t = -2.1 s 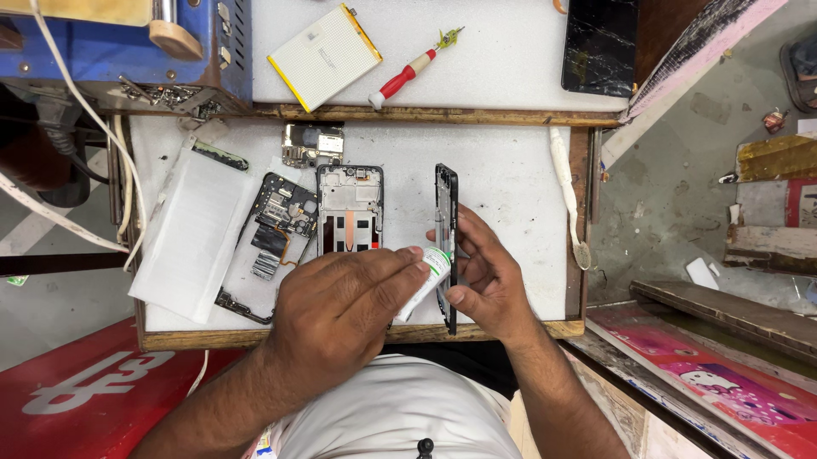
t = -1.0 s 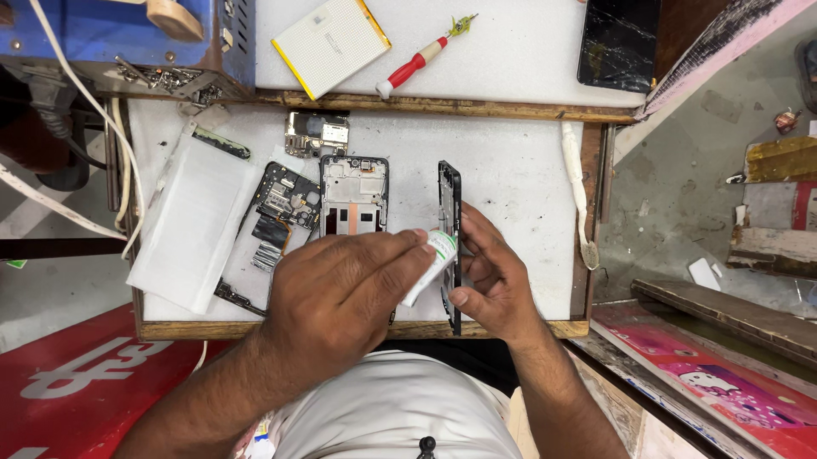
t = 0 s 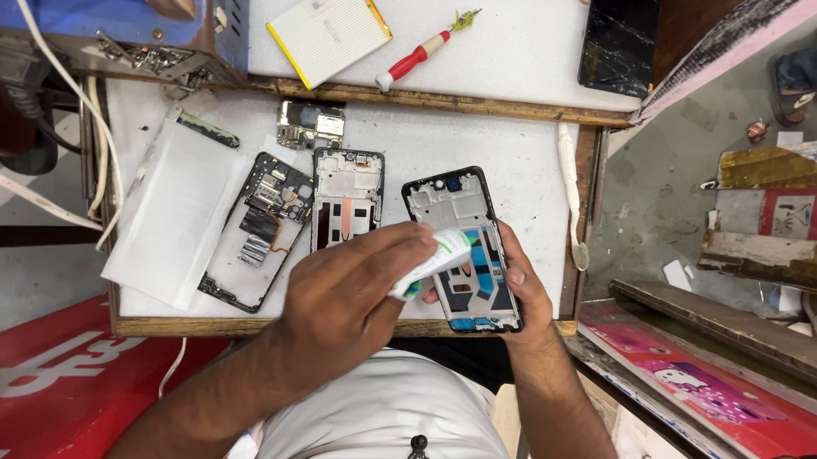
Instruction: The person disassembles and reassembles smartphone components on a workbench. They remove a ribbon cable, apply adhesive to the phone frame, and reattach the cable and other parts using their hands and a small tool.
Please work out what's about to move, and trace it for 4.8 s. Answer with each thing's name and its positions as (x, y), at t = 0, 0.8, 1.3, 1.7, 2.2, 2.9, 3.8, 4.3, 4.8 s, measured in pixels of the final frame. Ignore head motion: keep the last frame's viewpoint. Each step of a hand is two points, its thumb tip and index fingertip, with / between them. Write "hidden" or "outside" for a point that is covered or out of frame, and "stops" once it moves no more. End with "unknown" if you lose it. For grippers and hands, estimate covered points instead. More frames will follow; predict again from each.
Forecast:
white and green glue tube: (437, 259) (444, 251) (449, 253) (450, 249) (361, 173) (434, 174) stops
phone frame with blue film: (462, 250) (464, 254) (463, 257) (463, 259) (499, 240) stops
left hand: (391, 278)/(425, 240) (406, 262)/(434, 230) (413, 263)/(438, 234) (418, 262)/(436, 231) (350, 177)/(338, 135) (279, 208)/(271, 180) (133, 129)/(108, 106) (198, 99)/(168, 93) (334, 201)/(349, 184)
right hand: (516, 270)/(470, 217) (518, 273)/(473, 220) (517, 277)/(476, 223) (518, 278)/(478, 225) (535, 268)/(506, 199) (527, 261)/(543, 213) (372, 304)/(362, 298) (368, 306)/(354, 279) (362, 305)/(352, 278)

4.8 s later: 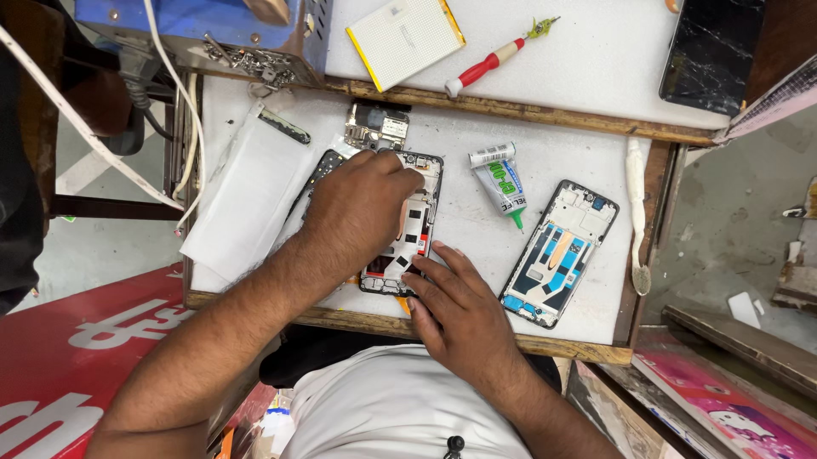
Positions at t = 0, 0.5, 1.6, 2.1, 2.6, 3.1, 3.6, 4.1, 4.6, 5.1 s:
left hand: (398, 200)/(414, 184) (401, 205)/(414, 186) (395, 206)/(414, 188) (398, 212)/(411, 190) (393, 198)/(414, 187) (395, 201)/(415, 187) (397, 208)/(412, 189) (399, 205)/(413, 187) (401, 244)/(397, 240) (400, 237)/(399, 229)
right hand: (415, 304)/(408, 277) (415, 303)/(408, 276) (410, 299)/(407, 277) (410, 301)/(408, 278) (412, 302)/(409, 278) (411, 300)/(408, 278) (411, 301)/(406, 278) (414, 300)/(408, 279) (431, 309)/(424, 283) (444, 273)/(470, 215)

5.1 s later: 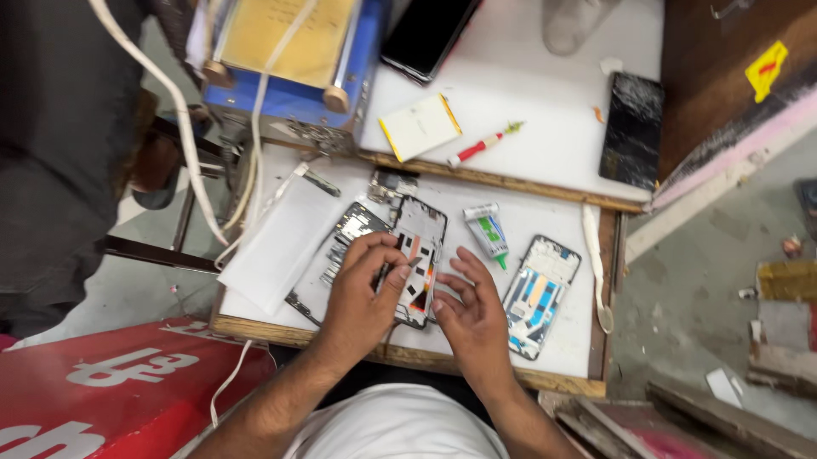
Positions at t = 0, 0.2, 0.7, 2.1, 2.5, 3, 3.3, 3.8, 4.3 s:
phone frame with red trim: (415, 260) (425, 254) (441, 263) (437, 283) stops
left hand: (403, 270)/(402, 264) (406, 279)/(403, 275) (408, 299)/(405, 291) (437, 281)/(450, 265) (442, 282)/(447, 266) (442, 284)/(448, 268) (432, 286)/(448, 268) (431, 292)/(447, 270) (426, 279)/(446, 258)
right hand: (438, 304)/(458, 257) (459, 284)/(480, 238) (468, 277)/(468, 253) (456, 281)/(454, 269) (458, 283)/(454, 270) (460, 282)/(456, 270) (459, 282)/(456, 270) (461, 281)/(460, 273) (455, 283)/(454, 266)

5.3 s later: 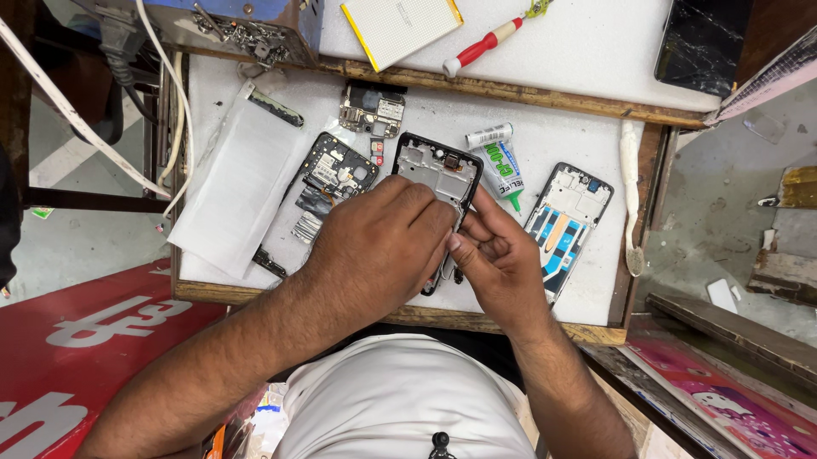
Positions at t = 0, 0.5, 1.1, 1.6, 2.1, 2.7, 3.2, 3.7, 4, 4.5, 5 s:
phone frame with red trim: (426, 210) (425, 207) (424, 198) (408, 201) (403, 207) (435, 246) (433, 220) (445, 217) stops
orange ribbon cable with small board: (457, 273) (450, 276) (441, 279) (407, 267) (394, 292) (398, 330) hidden hidden hidden hidden hidden
left hand: (442, 239)/(441, 221) (432, 233)/(429, 215) (369, 232)/(367, 182) (366, 234)/(361, 185) (359, 221)/(369, 187) (386, 246)/(411, 223) (432, 265)/(431, 242) (419, 256)/(417, 245) (416, 252)/(414, 244) (411, 254)/(411, 251) (420, 271)/(414, 241)
right hand: (450, 240)/(464, 178) (442, 244)/(490, 165) (453, 236)/(481, 169) (453, 232)/(455, 195) (452, 238)/(451, 230) (498, 254)/(509, 177) (480, 256)/(514, 202) (467, 259)/(518, 221) (459, 263)/(513, 225) stops

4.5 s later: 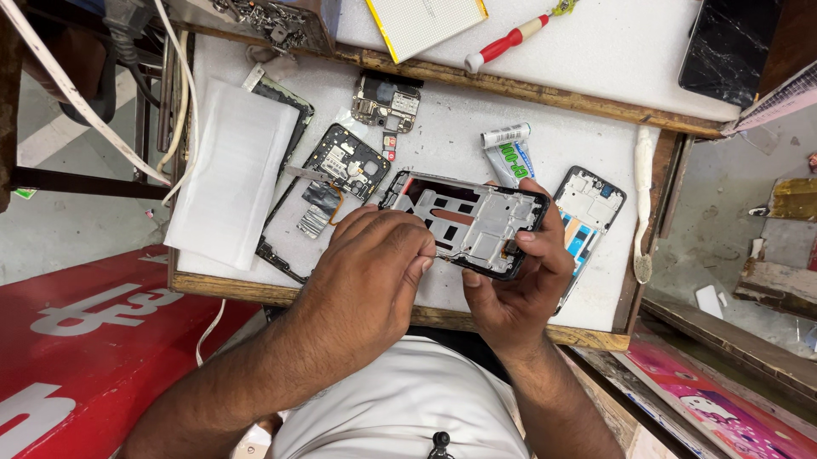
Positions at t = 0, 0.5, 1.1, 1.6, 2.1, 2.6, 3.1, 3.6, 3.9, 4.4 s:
phone frame with red trim: (460, 222) (459, 221) (458, 222) (451, 207) (403, 186) (404, 197) stops
small thin black flex cable: hidden hidden (441, 257) (438, 286) (444, 233) (458, 253) (469, 266) (481, 237) (479, 228) (479, 228)
orange ribbon cable with small board: hidden hidden hidden hidden hidden hidden hidden (367, 277) (374, 272) (385, 263)
left hand: (423, 257)/(423, 254) (430, 274)/(426, 243) (422, 271)/(424, 251) (419, 289)/(422, 268) (429, 243)/(430, 227) (442, 260)/(446, 248) (460, 275)/(463, 262) (344, 271)/(332, 247) (376, 281)/(373, 265) (390, 271)/(385, 251)
right hand: (464, 267)/(524, 236) (468, 266)/(524, 234) (464, 264)/(520, 235) (493, 235)/(523, 180) (462, 203)/(466, 153) (477, 264)/(490, 217) (481, 267)/(496, 234) (486, 239)/(497, 215) (505, 234)/(511, 211) (432, 266)/(449, 237)

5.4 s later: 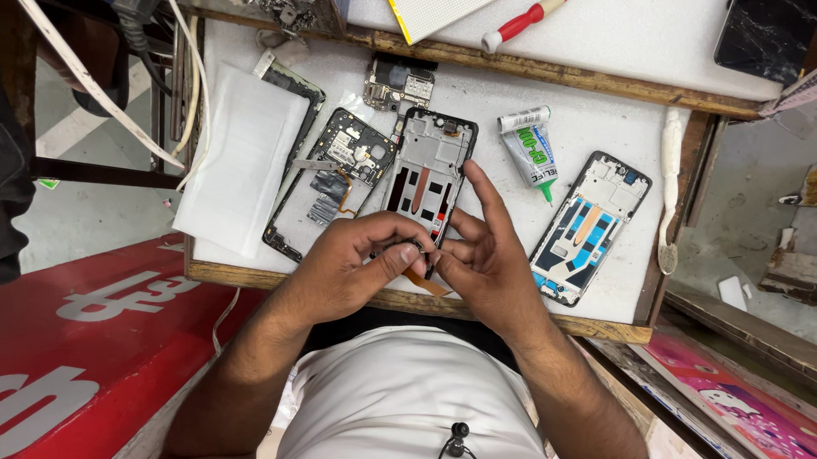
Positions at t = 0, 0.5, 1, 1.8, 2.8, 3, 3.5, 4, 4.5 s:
orange ribbon cable with small board: (415, 270) (402, 259) (412, 266) (408, 268) (426, 232) (431, 239) (432, 214) (440, 203) (415, 226)
left hand: (414, 253)/(430, 251) (414, 272)/(419, 223) (427, 259)/(420, 253) (424, 241)/(426, 237) (378, 214)/(386, 217) (396, 223)/(400, 223) (410, 219)/(414, 220) (410, 211)/(414, 207) (418, 237)/(411, 188)
right hand: (436, 253)/(472, 164) (439, 253)/(478, 169) (436, 254)/(475, 174) (439, 257)/(472, 179) (435, 260)/(461, 187) (435, 252)/(455, 189) (463, 195)/(458, 176) (467, 181)/(472, 173) (495, 257)/(488, 228)

